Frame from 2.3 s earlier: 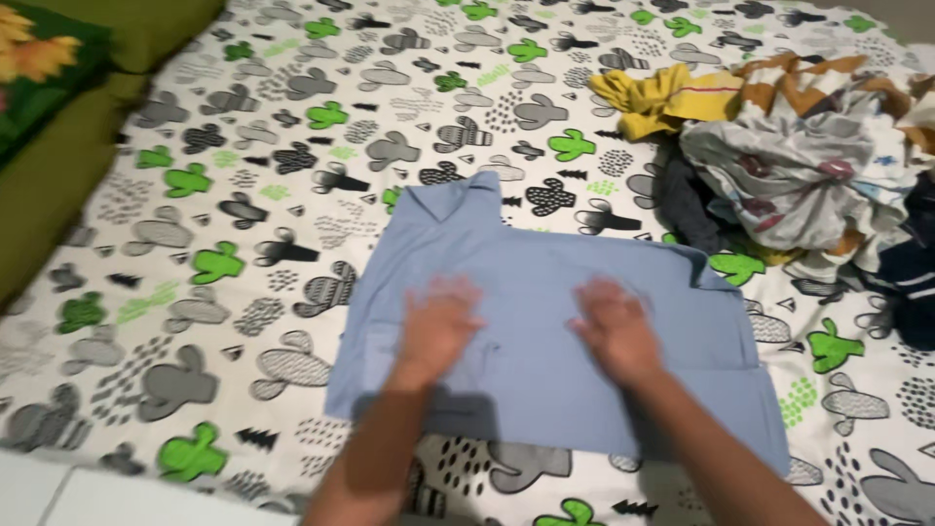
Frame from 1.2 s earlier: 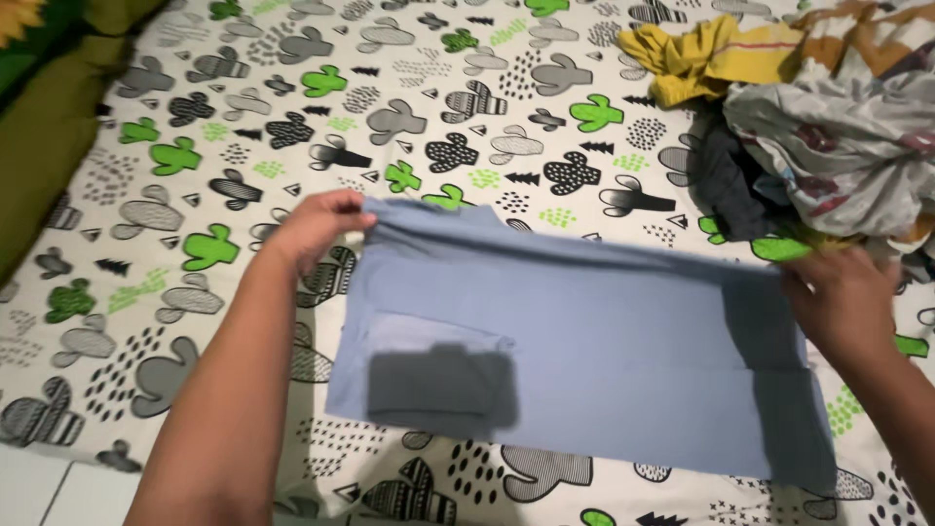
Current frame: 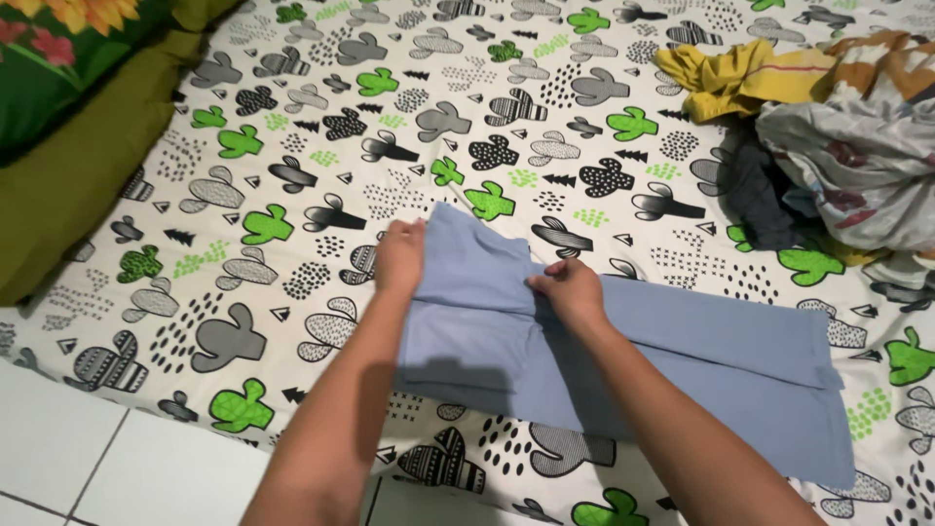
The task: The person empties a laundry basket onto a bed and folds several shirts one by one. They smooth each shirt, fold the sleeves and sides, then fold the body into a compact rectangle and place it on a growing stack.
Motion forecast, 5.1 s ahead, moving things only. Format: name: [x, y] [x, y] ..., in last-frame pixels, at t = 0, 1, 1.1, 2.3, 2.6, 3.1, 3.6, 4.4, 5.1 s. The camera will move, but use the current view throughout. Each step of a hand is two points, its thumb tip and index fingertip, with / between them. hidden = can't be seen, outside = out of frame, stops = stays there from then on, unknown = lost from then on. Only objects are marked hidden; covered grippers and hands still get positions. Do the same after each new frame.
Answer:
light blue printed T-shirt: [606, 355] [609, 358] [617, 356] [572, 340] [580, 348] [494, 325] [494, 324] [495, 328] [482, 296]
left hand: [426, 224]/[418, 236] [425, 306]/[412, 256] [445, 291]/[429, 247] [673, 379]/[657, 330] [665, 296]/[670, 287] [407, 273]/[435, 275] [409, 305]/[400, 268] [475, 313]/[429, 291] [372, 301]/[441, 283]
right hand: [531, 282]/[550, 278] [524, 321]/[536, 304] [534, 305]/[550, 288] [812, 361]/[801, 371] [779, 306]/[765, 298] [450, 306]/[460, 274] [521, 302]/[536, 281] [565, 340]/[581, 324] [525, 410]/[454, 400]

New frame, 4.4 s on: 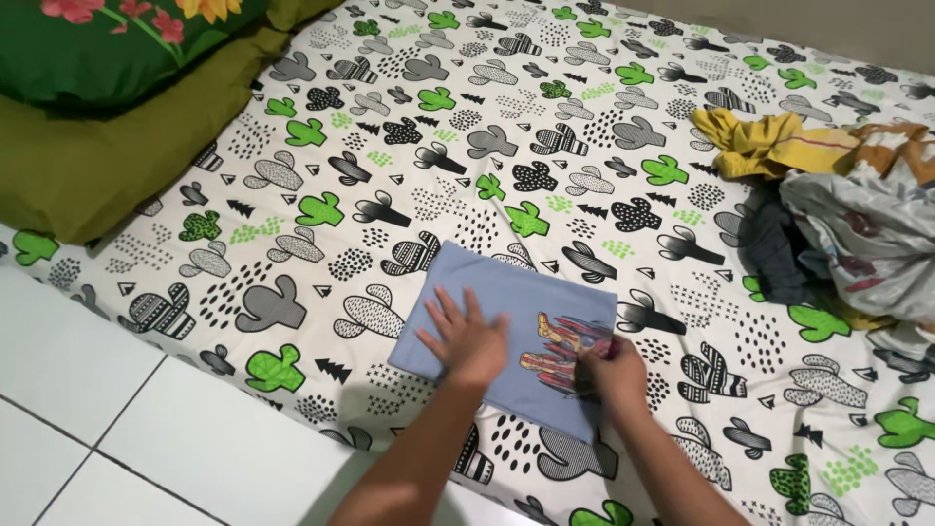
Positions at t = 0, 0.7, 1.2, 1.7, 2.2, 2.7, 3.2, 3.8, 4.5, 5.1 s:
light blue printed T-shirt: [514, 336] [511, 306] [516, 338] [419, 280] [301, 246] [303, 253] [321, 249] stops
left hand: [506, 314]/[465, 287] [414, 286]/[479, 280] [460, 322]/[458, 298] [360, 289]/[333, 256] [231, 259]/[211, 253] [307, 317]/[246, 320] [457, 270]/[446, 242] [806, 343]/[818, 317] outside outside
right hand: [586, 354]/[602, 342] [548, 405]/[485, 383] [558, 336]/[583, 310] [451, 250]/[427, 214] [355, 206]/[354, 169] [406, 244]/[417, 232] [581, 289]/[583, 284] outside outside outside

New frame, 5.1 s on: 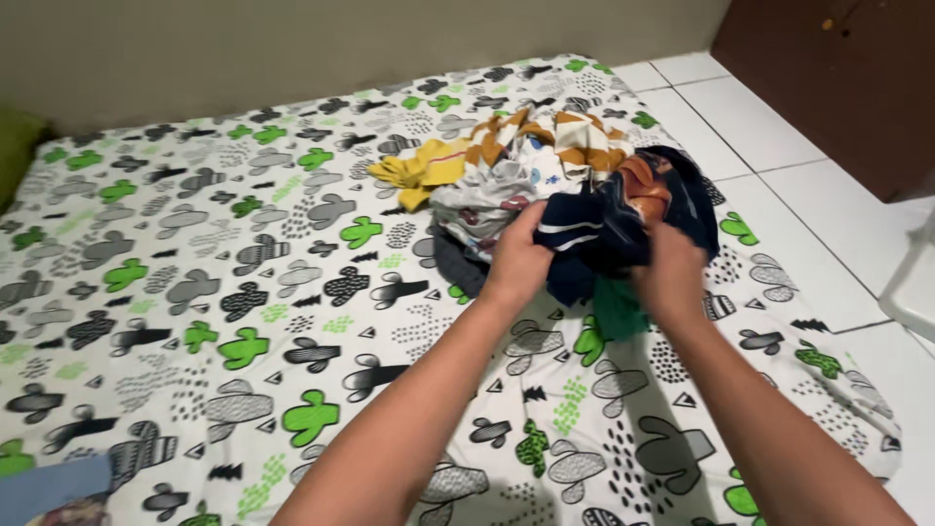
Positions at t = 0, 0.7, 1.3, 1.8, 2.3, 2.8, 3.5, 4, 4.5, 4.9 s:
navy T-shirt with striped sleeves: [628, 222] [484, 190] [455, 386] [419, 349] [407, 331] [407, 369] [426, 416] [413, 399] [404, 411] [390, 408]
left hand: [550, 240]/[558, 200] [223, 118]/[161, 79] [199, 420]/[248, 368] [252, 294]/[232, 253] [275, 417]/[254, 416] [231, 485]/[241, 461] [297, 409]/[272, 371] [327, 382]/[312, 342] [219, 429]/[180, 423] outside
right hand: [637, 262]/[647, 222] [661, 115]/[636, 100] [521, 361]/[506, 352] [472, 271]/[478, 240] [461, 412]/[441, 376] [553, 414]/[498, 402] [503, 349]/[530, 344] [414, 385]/[409, 343] [465, 391]/[468, 352] [440, 520]/[412, 472]

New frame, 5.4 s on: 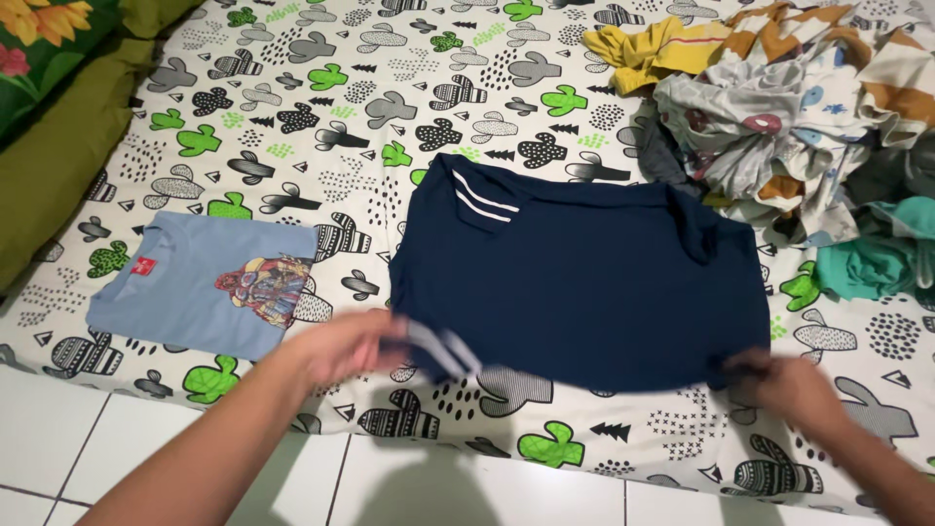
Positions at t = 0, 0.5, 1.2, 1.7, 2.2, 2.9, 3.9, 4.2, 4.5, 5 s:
navy T-shirt with striped sleeves: [577, 278] [588, 251] [575, 287] [576, 299] [576, 299] [577, 304] [585, 303] [587, 268] [577, 273] [583, 283]
left hand: [395, 325]/[408, 327] [418, 244]/[396, 222] [393, 332]/[377, 281] [532, 372]/[537, 322] [401, 311]/[390, 280] [420, 237]/[426, 237] [486, 292]/[491, 255] [461, 191]/[468, 137] [491, 258]/[503, 227] [434, 179]/[425, 170]
right hand: [741, 383]/[732, 357] [739, 304]/[754, 318] [756, 335]/[782, 353] [628, 388]/[631, 335] [742, 321]/[768, 291] [492, 261]/[495, 258] [670, 282]/[689, 250] [727, 225]/[744, 191] [615, 270]/[613, 234] [705, 211]/[701, 184]

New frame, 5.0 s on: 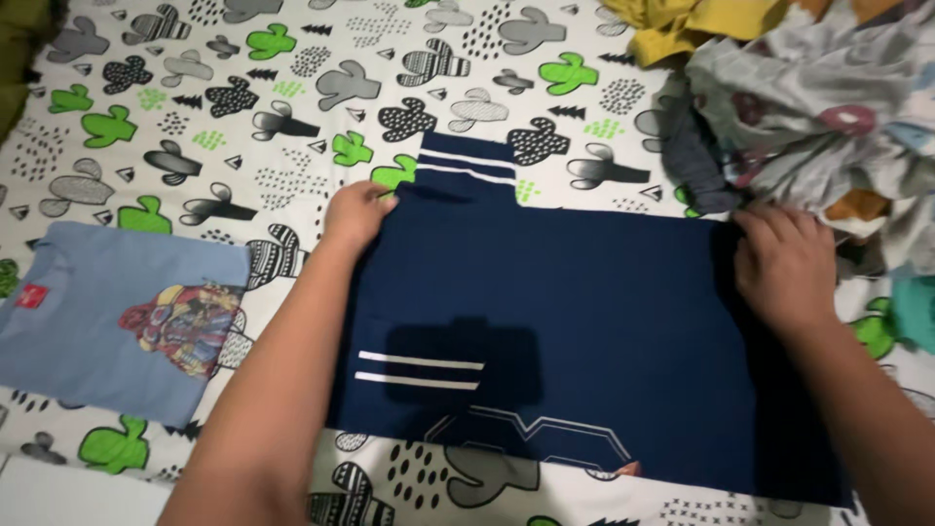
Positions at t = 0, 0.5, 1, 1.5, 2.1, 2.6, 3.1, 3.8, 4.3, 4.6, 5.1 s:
navy T-shirt with striped sleeves: [584, 336] [582, 337] [583, 395] [592, 374] [595, 383] [582, 387] [577, 383] [572, 375] [585, 379] [585, 383] [569, 378]
left hand: [398, 200]/[387, 187] [404, 181]/[402, 170] [369, 335]/[370, 289] [394, 315]/[380, 294] [401, 297]/[395, 291] [426, 389]/[436, 353] [394, 360]/[429, 324] [722, 382]/[738, 332] [736, 391]/[759, 337] [730, 380]/[729, 331] [719, 381]/[695, 320]
right hand: [742, 246]/[739, 213] [772, 250]/[782, 244] [816, 380]/[779, 343] [826, 373]/[816, 342] [495, 318]/[511, 319] [610, 401]/[597, 363] [824, 408]/[791, 371] [814, 315]/[818, 321] [824, 330]/[832, 322] [776, 344]/[815, 312] [799, 385]/[844, 369]

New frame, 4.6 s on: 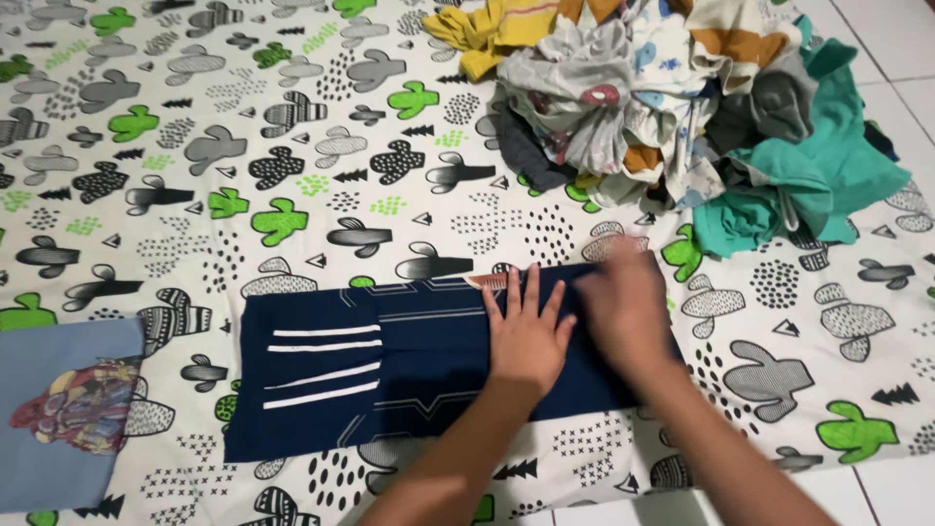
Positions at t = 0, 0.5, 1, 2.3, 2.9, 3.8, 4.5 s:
navy T-shirt with striped sleeves: [456, 358] [445, 358] [387, 372] [318, 379] [337, 385] [310, 382] [355, 375]
left hand: [567, 324]/[560, 284] [556, 327]/[529, 282] [439, 291]/[466, 282] [323, 361]/[303, 318] [306, 362]/[256, 351] [248, 317]/[308, 300] [291, 393]/[287, 369]
right hand: [587, 285]/[604, 252] [628, 316]/[658, 294] [478, 332]/[479, 286] [323, 360]/[326, 315] [416, 362]/[434, 325] [368, 297]/[375, 331] [400, 353]/[396, 315]

